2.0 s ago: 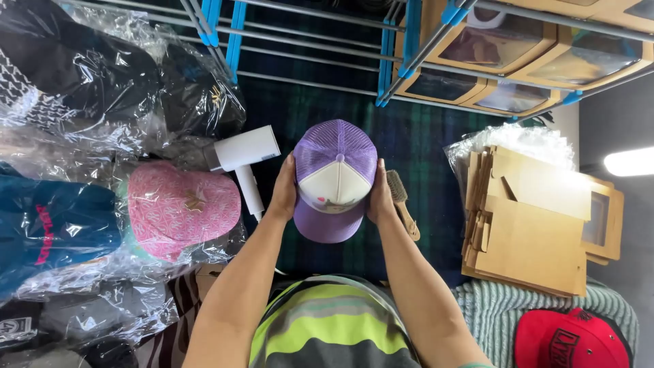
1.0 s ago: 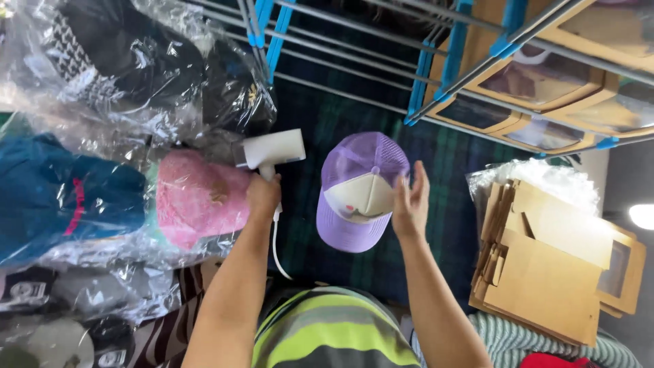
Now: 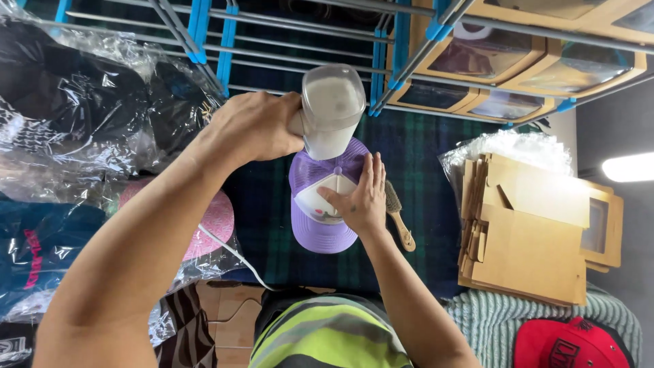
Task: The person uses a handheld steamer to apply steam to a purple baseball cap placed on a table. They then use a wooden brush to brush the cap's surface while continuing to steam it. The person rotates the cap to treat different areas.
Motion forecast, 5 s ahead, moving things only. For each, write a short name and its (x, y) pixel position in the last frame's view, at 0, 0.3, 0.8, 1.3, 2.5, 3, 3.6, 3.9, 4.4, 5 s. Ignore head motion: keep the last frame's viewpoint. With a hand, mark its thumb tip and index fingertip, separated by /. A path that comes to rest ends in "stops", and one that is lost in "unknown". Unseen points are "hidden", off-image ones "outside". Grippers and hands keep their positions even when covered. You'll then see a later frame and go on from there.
white handheld steamer: (330, 114) (338, 119) (381, 116) (364, 114) (261, 117) (317, 85) (250, 171) (243, 181) (262, 164) (275, 144)
left hand: (297, 143)/(292, 118) (300, 148)/(310, 124) (344, 137)/(344, 126) (323, 137)/(325, 126) (265, 146)/(247, 146) (312, 113)/(306, 106) (261, 190)/(256, 199) (257, 202)/(249, 212) (259, 184)/(251, 201) (274, 173)/(262, 178)
right hand: (315, 192)/(371, 154) (323, 179)/(369, 152) (322, 180)/(378, 158) (322, 179)/(375, 156) (331, 172)/(375, 153) (347, 153)/(354, 135) (349, 146)/(353, 131) stops

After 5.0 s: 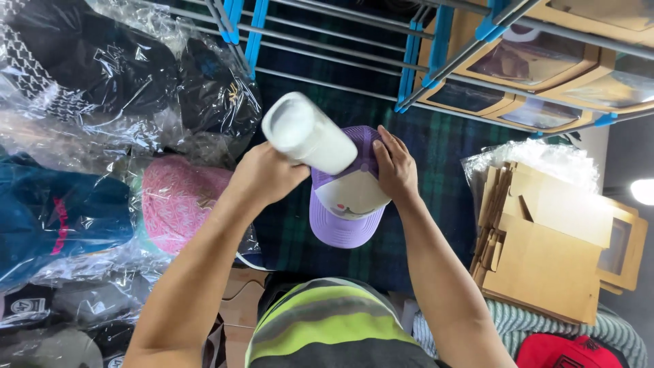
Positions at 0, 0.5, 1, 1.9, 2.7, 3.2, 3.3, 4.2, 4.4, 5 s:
white handheld steamer: (308, 136) (276, 171) (307, 120) (404, 117) (281, 142) (275, 174) (276, 173) (364, 181) (455, 154) (407, 130)
purple and white mesh baseball cap: (349, 188) (350, 185) (350, 183) (349, 188) (352, 182) (352, 182) (352, 183) (326, 188) (326, 188) (354, 188)
left hand: (300, 163)/(287, 167) (284, 191)/(279, 189) (294, 138)/(289, 147) (368, 134)/(358, 127) (277, 160)/(270, 168) (282, 192)/(276, 195) (285, 194)/(277, 194) (401, 226)/(397, 205) (425, 233)/(421, 193) (315, 204)/(321, 208)
right hand: (377, 143)/(379, 127) (380, 142)/(382, 127) (390, 147)/(387, 139) (368, 173)/(402, 153) (374, 175)/(402, 153) (374, 173)/(403, 152) (374, 173)/(403, 151) (362, 245)/(377, 212) (447, 199)/(453, 200) (411, 167)/(429, 155)

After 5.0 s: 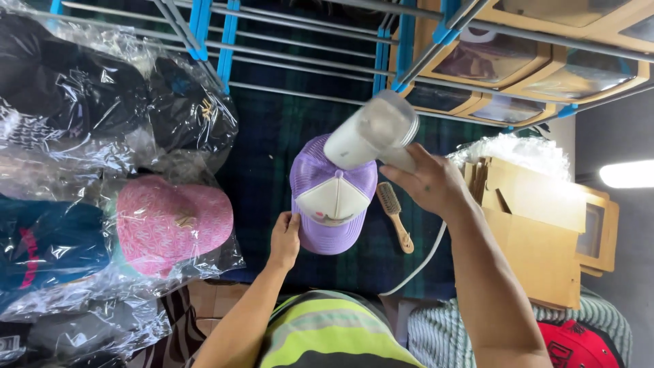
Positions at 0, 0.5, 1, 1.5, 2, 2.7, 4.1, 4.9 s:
white handheld steamer: (372, 133) (370, 129) (412, 152) (418, 185) (416, 187) (419, 192) (408, 163) (387, 108)
left hand: (295, 213)/(301, 216) (294, 215)/(300, 221) (290, 214)/(298, 219) (291, 215)/(298, 221) (293, 213)/(299, 221) (294, 213)/(300, 220) (313, 166)/(303, 144) (306, 165)/(304, 143)
right hand: (379, 169)/(396, 156) (383, 162)/(399, 149) (425, 168)/(422, 186) (421, 212)/(415, 219) (411, 212)/(425, 222) (417, 213)/(409, 226) (411, 199)/(420, 204) (403, 133)/(408, 137)

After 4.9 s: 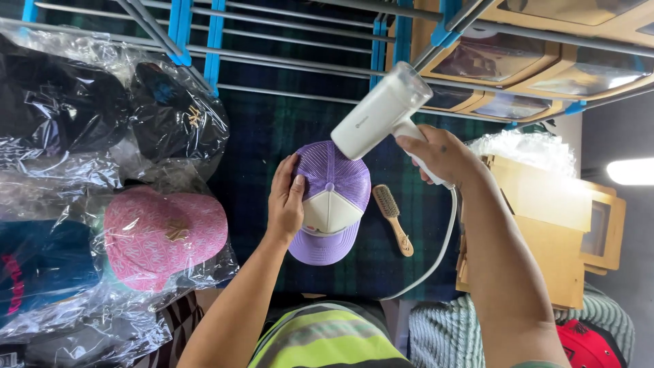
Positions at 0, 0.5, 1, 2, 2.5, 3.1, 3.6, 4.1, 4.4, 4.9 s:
white handheld steamer: (383, 113) (409, 144) (411, 159) (393, 174) (391, 168) (411, 218) (414, 152) (421, 190) (420, 173) (401, 138)
right hand: (400, 142)/(406, 143) (424, 169)/(420, 178) (424, 174)/(418, 189) (390, 214)/(407, 207) (385, 206)/(404, 200) (406, 241)/(395, 242) (420, 176)/(415, 183) (423, 219)/(424, 221) (431, 205)/(426, 206) (413, 156)/(406, 168)

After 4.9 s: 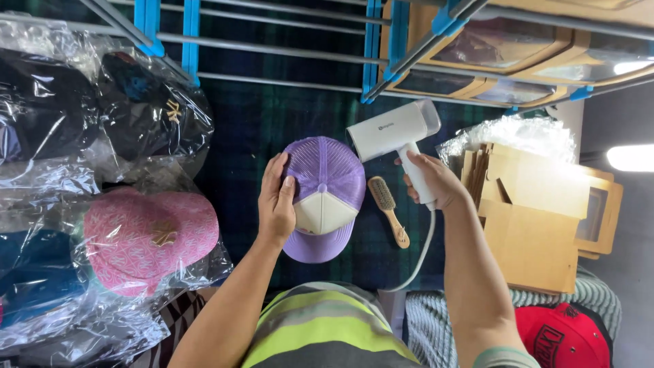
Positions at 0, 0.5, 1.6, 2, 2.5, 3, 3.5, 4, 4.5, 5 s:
white handheld steamer: (395, 133) (434, 197) (362, 138) (347, 147) (292, 104) (255, 120) (235, 155) (233, 190) (256, 168) (231, 179)
purple and white mesh baseball cap: (322, 198) (323, 205) (313, 213) (315, 210) (313, 204) (310, 204) (307, 206) (307, 207) (308, 210) (311, 204)
left hand: (287, 177)/(285, 154) (301, 199)/(291, 177) (335, 172)/(322, 144) (317, 181)/(305, 155) (284, 130)/(269, 120) (268, 152)/(251, 139) (245, 195)/(232, 186) (244, 206)/(240, 208) (255, 193)/(243, 199) (232, 196)/(231, 208)
right hand: (408, 152)/(401, 164) (419, 237)/(422, 224) (304, 222)/(310, 203) (304, 222)/(309, 202) (311, 213)/(320, 193) (313, 203)/(334, 175) (315, 203)/(329, 177) (315, 202)/(328, 177) (314, 205)/(329, 178) (320, 204)/(333, 174)

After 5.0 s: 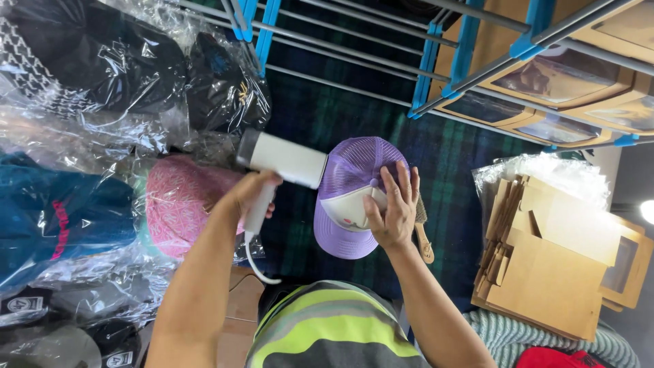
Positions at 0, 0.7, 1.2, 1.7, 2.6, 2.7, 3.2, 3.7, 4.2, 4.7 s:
white handheld steamer: (281, 163) (302, 123) (297, 158) (387, 135) (204, 73) (225, 85) (331, 139) (449, 132) (421, 84) (447, 135)
wooden brush: (422, 230) (422, 230) (422, 230) (422, 230) (463, 203) (445, 188) (404, 157) (439, 191) (417, 156) (434, 207)
left hand: (280, 178)/(274, 190) (296, 139)/(285, 146) (303, 175)/(296, 176) (366, 161)/(340, 149) (222, 121)/(201, 61) (234, 140)/(221, 117) (313, 171)/(304, 136) (418, 136)/(413, 132) (388, 100)/(375, 88) (423, 140)/(403, 134)
right hand: (366, 196)/(384, 171) (365, 195)/(383, 168) (374, 195)/(386, 169) (371, 193)/(396, 170) (454, 215)/(461, 214) (448, 214)/(454, 196) (418, 171)/(407, 168) (444, 210)/(441, 203) (420, 178)/(417, 171) (436, 224)/(432, 219)

